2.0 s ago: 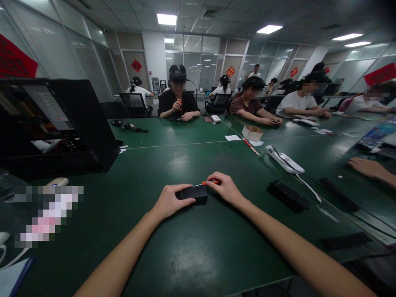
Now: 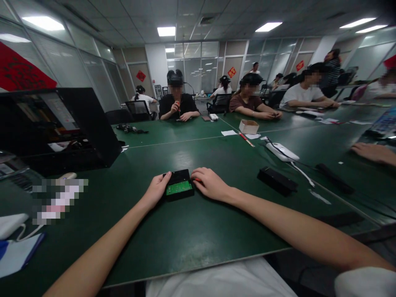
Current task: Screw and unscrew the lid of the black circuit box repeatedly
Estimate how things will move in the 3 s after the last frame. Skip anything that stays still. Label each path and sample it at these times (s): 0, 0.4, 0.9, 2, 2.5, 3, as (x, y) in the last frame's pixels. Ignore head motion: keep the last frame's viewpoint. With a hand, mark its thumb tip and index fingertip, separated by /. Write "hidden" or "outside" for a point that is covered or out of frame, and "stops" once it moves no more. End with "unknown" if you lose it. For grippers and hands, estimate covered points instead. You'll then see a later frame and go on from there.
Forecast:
black circuit box: (179, 191) (179, 190) (181, 191) (256, 156) (257, 157) (254, 155)
black box lid: (178, 177) (176, 175) (175, 173) (179, 175) (179, 175) (181, 165)
left hand: (174, 171)/(177, 179) (171, 169)/(175, 177) (170, 167)/(175, 174) (175, 169)/(176, 176) (175, 168)/(176, 175) (176, 156)/(176, 165)
right hand: (195, 181)/(191, 180) (189, 191)/(187, 179) (188, 200)/(184, 173) (253, 159)/(258, 152) (264, 171)/(265, 151) (249, 157)/(250, 149)

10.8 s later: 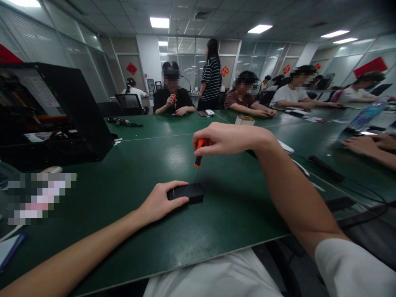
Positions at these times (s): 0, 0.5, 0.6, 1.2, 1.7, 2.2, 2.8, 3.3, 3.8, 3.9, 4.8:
orange and black screwdriver: (198, 162) (199, 160) (199, 161) (197, 163) (199, 164) (197, 164) (196, 165) (195, 163) (195, 162) (196, 162) (188, 173)
right hand: (195, 157)/(198, 153) (196, 154)/(199, 152) (196, 155)/(200, 153) (202, 159)/(189, 161) (194, 163)/(192, 158) (197, 159)/(188, 161) (194, 162)/(188, 158) (200, 159)/(184, 160) (200, 161)/(185, 156) (196, 158)/(190, 156) (188, 168)/(187, 173)

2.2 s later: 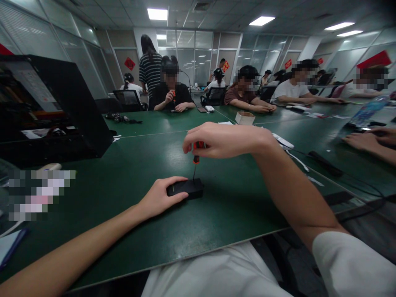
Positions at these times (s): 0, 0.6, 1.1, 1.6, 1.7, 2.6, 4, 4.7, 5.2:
orange and black screwdriver: (196, 159) (195, 160) (194, 158) (194, 157) (195, 158) (187, 168) (185, 169) (174, 172) (187, 176)
left hand: (188, 194)/(188, 181) (187, 194)/(188, 181) (187, 196)/(186, 176) (187, 196)/(188, 180) (187, 196)/(188, 180) (186, 196)/(190, 184) (186, 189)/(190, 193) (185, 189)/(189, 193) (185, 190)/(192, 190)
right hand: (196, 155)/(187, 157) (193, 157)/(186, 154) (199, 155)/(182, 155) (199, 156)/(184, 152) (195, 154)/(189, 152) (186, 163)/(186, 168) (176, 172)/(182, 161) (158, 168)/(168, 157) (187, 173)/(194, 172)

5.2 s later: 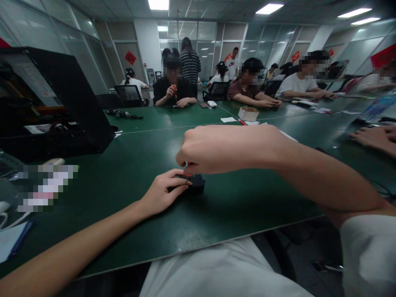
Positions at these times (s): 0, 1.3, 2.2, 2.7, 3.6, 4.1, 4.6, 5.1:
orange and black screwdriver: (187, 172) (221, 168) (224, 168) (220, 171) (198, 171) (195, 172) (195, 164) (195, 165)
black circuit box: (190, 186) (186, 187) (187, 186) (188, 187) (181, 187) stops
black box lid: (191, 180) (185, 182) (186, 181) (187, 182) (181, 182) (181, 181) (183, 179) (180, 167)
left hand: (186, 185)/(192, 185) (188, 188)/(190, 177) (193, 188)/(190, 177) (192, 188)/(190, 177) (179, 191)/(179, 178) (179, 190)/(179, 177) (181, 186)/(180, 176) (175, 173)/(177, 168)
right hand: (187, 168)/(194, 167) (228, 171)/(220, 175) (223, 174)/(219, 178) (220, 176)/(219, 172) (198, 171)/(195, 168) (196, 176)/(193, 174) (200, 167)/(198, 163) (197, 171)/(194, 167)

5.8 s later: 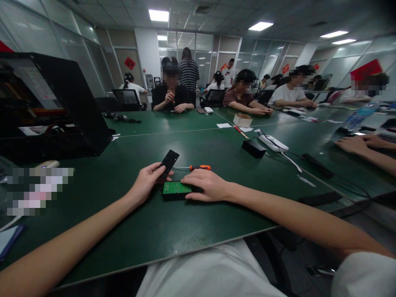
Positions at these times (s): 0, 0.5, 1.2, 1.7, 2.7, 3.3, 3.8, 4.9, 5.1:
black circuit box: (179, 191) (179, 190) (182, 191) (185, 192) (279, 172) stops
black box lid: (168, 163) (166, 167) (165, 169) (166, 169) (167, 172) (171, 176) (171, 175) (279, 160) (279, 159)
left hand: (169, 167)/(170, 167) (169, 173)/(165, 166) (172, 172)/(173, 172) (173, 173)/(172, 174) (175, 175)/(175, 177) (175, 177)/(171, 174) (174, 177)/(172, 175) (174, 178)/(177, 178) (173, 179)/(177, 179)
right hand: (187, 199)/(181, 184) (188, 200)/(184, 186) (191, 198)/(188, 187) (188, 200)/(177, 183) (246, 164)/(243, 157) (181, 169)/(179, 173) (177, 176)/(180, 176) (282, 164)/(278, 162) (280, 166)/(279, 163)

